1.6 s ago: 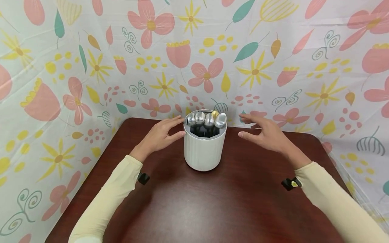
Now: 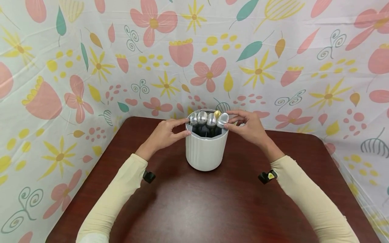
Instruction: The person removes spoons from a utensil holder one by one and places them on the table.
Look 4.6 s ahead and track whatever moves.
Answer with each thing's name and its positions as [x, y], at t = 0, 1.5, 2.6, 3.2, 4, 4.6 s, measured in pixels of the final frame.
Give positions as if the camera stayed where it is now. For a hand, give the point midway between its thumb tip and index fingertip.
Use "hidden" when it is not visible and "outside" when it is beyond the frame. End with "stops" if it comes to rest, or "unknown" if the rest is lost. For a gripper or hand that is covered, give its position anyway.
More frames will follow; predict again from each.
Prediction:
silver spoon: [223, 120] [223, 115] [240, 97] [255, 98] [254, 120] [248, 136]
right hand: [231, 120] [233, 111] [259, 83] [273, 82] [268, 106] [260, 123]

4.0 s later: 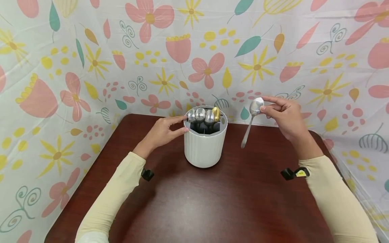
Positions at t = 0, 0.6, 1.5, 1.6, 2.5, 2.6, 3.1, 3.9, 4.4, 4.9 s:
silver spoon: [252, 117] [246, 134] [240, 148] [240, 149] [238, 150] [237, 151] [236, 151] stops
right hand: [267, 103] [259, 120] [251, 135] [251, 135] [248, 138] [248, 138] [246, 139] [244, 138] stops

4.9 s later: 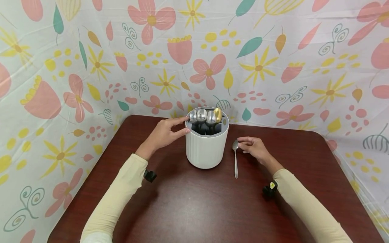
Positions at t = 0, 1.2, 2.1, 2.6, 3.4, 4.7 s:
right hand: [244, 142] [245, 146] [248, 144] [252, 136] [241, 120] [226, 115]

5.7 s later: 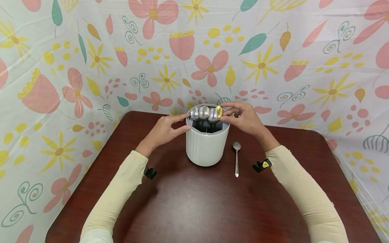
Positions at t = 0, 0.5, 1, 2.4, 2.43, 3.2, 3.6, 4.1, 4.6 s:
ornate gold spoon: [219, 111] [218, 110] [217, 106] [222, 98] [222, 97] [231, 85] [240, 82] [249, 88] [250, 104]
right hand: [227, 113] [227, 110] [227, 105] [234, 89] [235, 88] [245, 73] [255, 69] [265, 75] [264, 92]

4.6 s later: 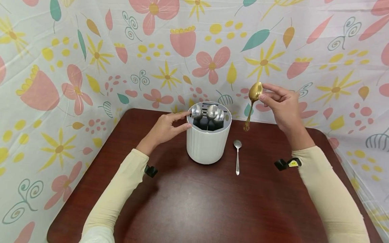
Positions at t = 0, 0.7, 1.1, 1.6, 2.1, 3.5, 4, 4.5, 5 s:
ornate gold spoon: [252, 103] [255, 123] [256, 131] [257, 141] [254, 148] [252, 150] stops
right hand: [267, 90] [268, 110] [269, 118] [268, 128] [266, 135] [262, 137] [261, 137] stops

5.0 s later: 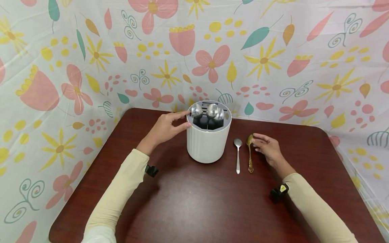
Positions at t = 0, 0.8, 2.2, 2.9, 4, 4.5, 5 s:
right hand: [259, 137] [259, 140] [263, 138] [253, 120] [230, 113] [227, 114] [226, 113]

